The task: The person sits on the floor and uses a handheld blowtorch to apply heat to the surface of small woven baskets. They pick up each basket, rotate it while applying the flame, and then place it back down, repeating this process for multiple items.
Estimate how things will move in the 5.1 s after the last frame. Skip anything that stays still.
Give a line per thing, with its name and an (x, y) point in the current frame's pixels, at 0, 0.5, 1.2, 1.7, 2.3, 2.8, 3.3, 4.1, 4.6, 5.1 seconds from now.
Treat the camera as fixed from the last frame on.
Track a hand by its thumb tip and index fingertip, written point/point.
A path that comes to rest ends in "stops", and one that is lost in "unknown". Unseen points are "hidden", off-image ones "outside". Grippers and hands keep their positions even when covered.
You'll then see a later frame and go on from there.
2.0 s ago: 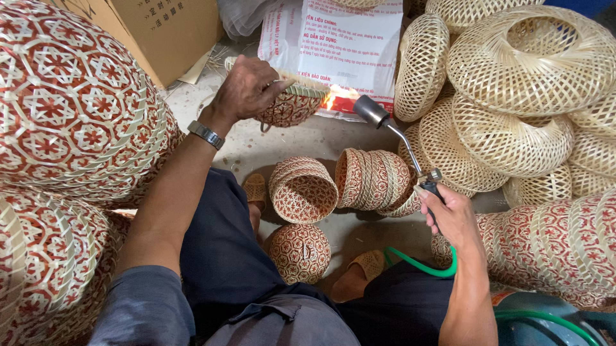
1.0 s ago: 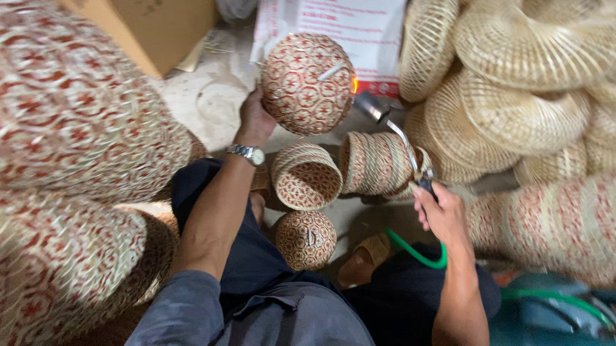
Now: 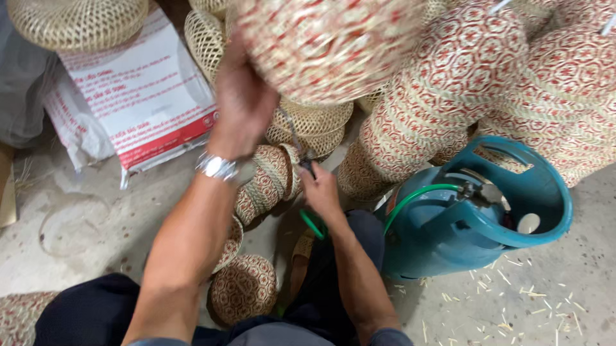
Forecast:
gas blowtorch with green hose: (295, 139) (273, 116) (271, 118) (288, 117) (312, 117) (322, 113) (318, 117) (310, 111) stops
small red-patterned woven basket: (327, 40) outside (498, 25) (520, 34) hidden hidden hidden hidden hidden hidden
small red-patterned woven basket: (292, 171) (292, 171) (292, 171) (292, 171) (292, 171) (292, 157) (280, 159) (257, 148) (267, 152) (276, 148)
longer stack of nested red-patterned baskets: (260, 185) (260, 185) (260, 185) (260, 185) (260, 185) (253, 174) (229, 170) (214, 179) stops
left hand: (238, 28)/(265, 8) outside (441, 48)/(417, 17) (249, 207)/(242, 191) (243, 220)/(225, 209) (296, 195)/(298, 173) (276, 186)/(271, 164) (267, 177)/(271, 155) (273, 164)/(250, 147) (262, 159)/(261, 145)
right hand: (300, 168)/(306, 163) (298, 165)/(301, 159) (292, 166)/(293, 158) (307, 173)/(303, 169) (316, 169)/(317, 177) (324, 168)/(321, 173) (319, 171)/(319, 180) (317, 169)/(315, 178) (319, 168)/(318, 176) (321, 164)/(321, 175)

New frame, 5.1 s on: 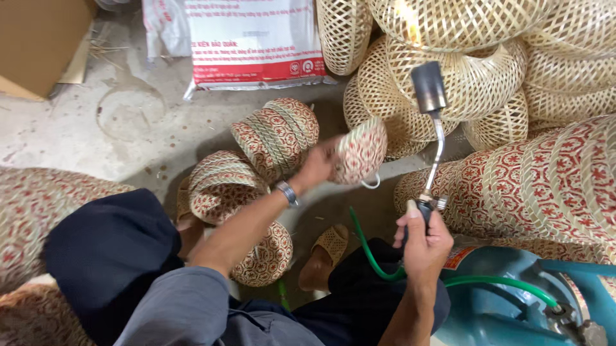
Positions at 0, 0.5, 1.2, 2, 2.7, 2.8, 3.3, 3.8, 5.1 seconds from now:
gas blowtorch with green hose: (439, 144) (346, 156) (314, 142) (310, 148) (288, 158) (280, 166) (297, 152) (299, 132) (259, 163)
small red-patterned woven basket: (360, 152) (235, 76) (193, 88) (192, 75) (189, 64) (190, 64) (183, 74) stops
left hand: (339, 154)/(344, 138) (179, 40)/(186, 63) (115, 56)/(138, 62) (112, 60)/(148, 52) (119, 64)/(153, 53) (122, 64)/(152, 56) (138, 70)/(149, 75) (160, 77)/(174, 89) (140, 75)/(150, 64)
right hand: (413, 208)/(404, 218) (367, 224)/(367, 234) (337, 213)/(335, 217) (326, 214)/(329, 225) (304, 219)/(308, 225) (299, 224)/(300, 228) (317, 214)/(317, 218) (316, 192)/(316, 197) (287, 209)/(292, 210)

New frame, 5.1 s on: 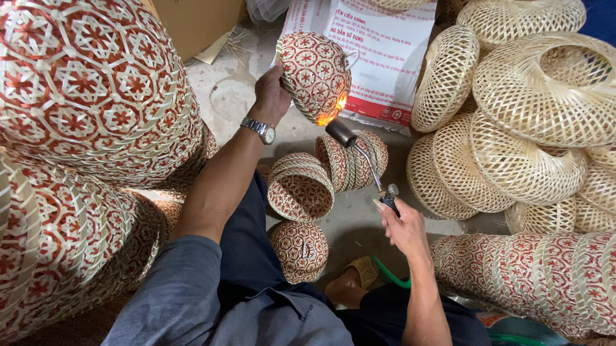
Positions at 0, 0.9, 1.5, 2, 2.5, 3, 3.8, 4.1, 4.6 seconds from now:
gas blowtorch with green hose: (366, 161) (407, 149) (414, 108) (380, 105) (443, 100) (452, 109) (366, 150) (376, 154) (404, 147)
small red-patterned woven basket: (314, 77) (329, 66) (348, 93) (346, 93) (366, 114) (376, 169) (372, 117) (364, 93) (357, 76)
left hand: (280, 63)/(289, 58) (323, 115)/(321, 119) (329, 142)/(325, 143) (333, 142)/(327, 145) (359, 173)/(363, 166) (352, 133)/(347, 111) (333, 126)/(328, 117) (326, 117)/(321, 99) (324, 113)/(311, 88)
right hand: (380, 205)/(379, 208) (413, 199)/(411, 210) (416, 155)/(418, 166) (393, 158)/(395, 166) (399, 148)/(407, 157) (420, 166)/(435, 171) (381, 196)/(384, 191) (386, 197)/(394, 198) (400, 197)/(407, 197)

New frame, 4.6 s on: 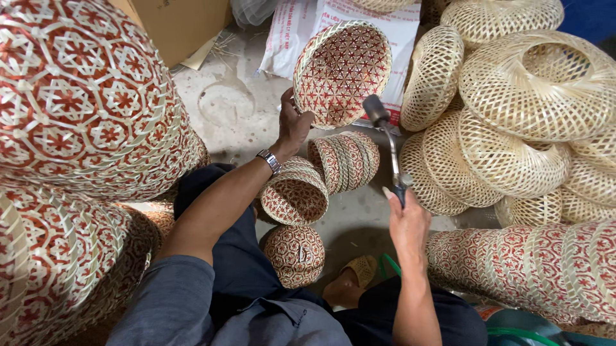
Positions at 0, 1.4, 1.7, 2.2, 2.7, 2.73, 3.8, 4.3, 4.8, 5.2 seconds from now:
gas blowtorch with green hose: (392, 144) (398, 155) (403, 154) (389, 135) (395, 152) (396, 153) (405, 124) (459, 108) (419, 134) (357, 170)
small red-patterned woven basket: (342, 75) (336, 80) (337, 98) (342, 121) (333, 106) (333, 105) (353, 113) (370, 170) (354, 153) (336, 112)
left hand: (311, 114)/(297, 89) (306, 107)/(295, 91) (300, 108)/(295, 95) (310, 115)/(303, 114) (304, 109)/(301, 105) (303, 108)/(300, 104) (319, 136)/(321, 121) (320, 140)/(301, 111) (314, 138)/(317, 137) (302, 121)/(299, 111)
right hand: (389, 194)/(397, 194) (401, 205)/(401, 202) (402, 206)/(404, 213) (390, 186)/(391, 190) (401, 200)/(403, 207) (404, 200)/(405, 206) (389, 176)/(393, 185) (418, 167)/(431, 174) (418, 193)/(414, 187) (374, 212)/(379, 207)

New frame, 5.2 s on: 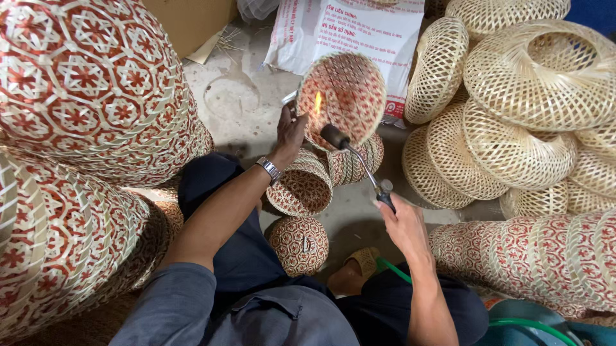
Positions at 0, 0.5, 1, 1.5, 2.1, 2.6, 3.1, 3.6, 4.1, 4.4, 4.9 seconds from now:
gas blowtorch with green hose: (361, 161) (375, 156) (406, 152) (481, 172) (485, 193) (434, 173) (439, 161) (434, 145) (429, 138) (420, 141) (380, 141)
small red-patterned woven basket: (341, 100) (327, 97) (333, 104) (383, 168) (422, 208) (415, 203) (404, 217) stops
short stack of nested red-patterned baskets: (299, 184) (299, 184) (299, 184) (299, 184) (299, 184) (299, 184) (299, 184) (299, 184) (293, 168) (287, 172) (296, 185)
left hand: (306, 114)/(303, 104) (296, 112)/(291, 104) (298, 117)/(293, 110) (336, 183)/(333, 165) (339, 236)/(360, 218) (379, 227)/(372, 199) (383, 235)/(384, 222) (310, 147)/(294, 133) (299, 166)/(296, 175) (285, 156)/(285, 160) (304, 175)/(289, 171)
right hand: (379, 203)/(384, 197) (386, 202)/(392, 203) (412, 201)/(409, 203) (467, 218)/(459, 223) (469, 237)/(461, 241) (434, 226)/(436, 224) (438, 210)/(436, 209) (425, 196)/(421, 200) (419, 190)/(415, 192) (412, 189)/(408, 194) (365, 190)/(383, 186)

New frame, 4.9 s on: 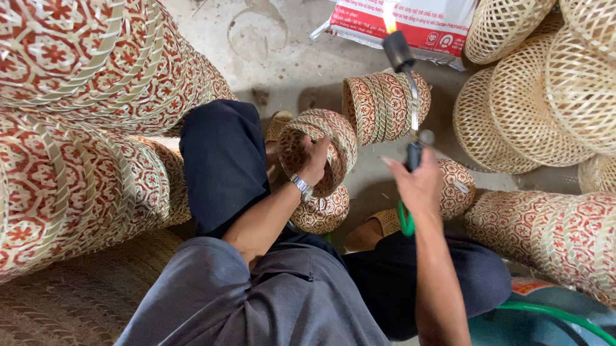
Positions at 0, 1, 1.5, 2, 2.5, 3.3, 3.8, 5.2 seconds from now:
gas blowtorch with green hose: (413, 101) (410, 103) (427, 117) (438, 105) (418, 103) (380, 123) (439, 95) (405, 75)
small red-patterned woven basket: (316, 152) (334, 76) (318, 37) (319, 24) (320, 14) (318, 1) (321, 40) (321, 46)
short stack of nested red-patterned baskets: (320, 148) (298, 135) stops
left hand: (328, 137)/(315, 132) (310, 86)/(310, 61) outside/(273, 16) outside outside outside outside/(279, 18) (311, 16)/(301, 40)
right hand: (388, 159)/(411, 156) (403, 152)/(405, 161) (437, 178)/(440, 189) (444, 174)/(443, 186) (424, 170)/(424, 181) (397, 177)/(398, 189) (447, 152)/(443, 166) (425, 132)/(432, 151)

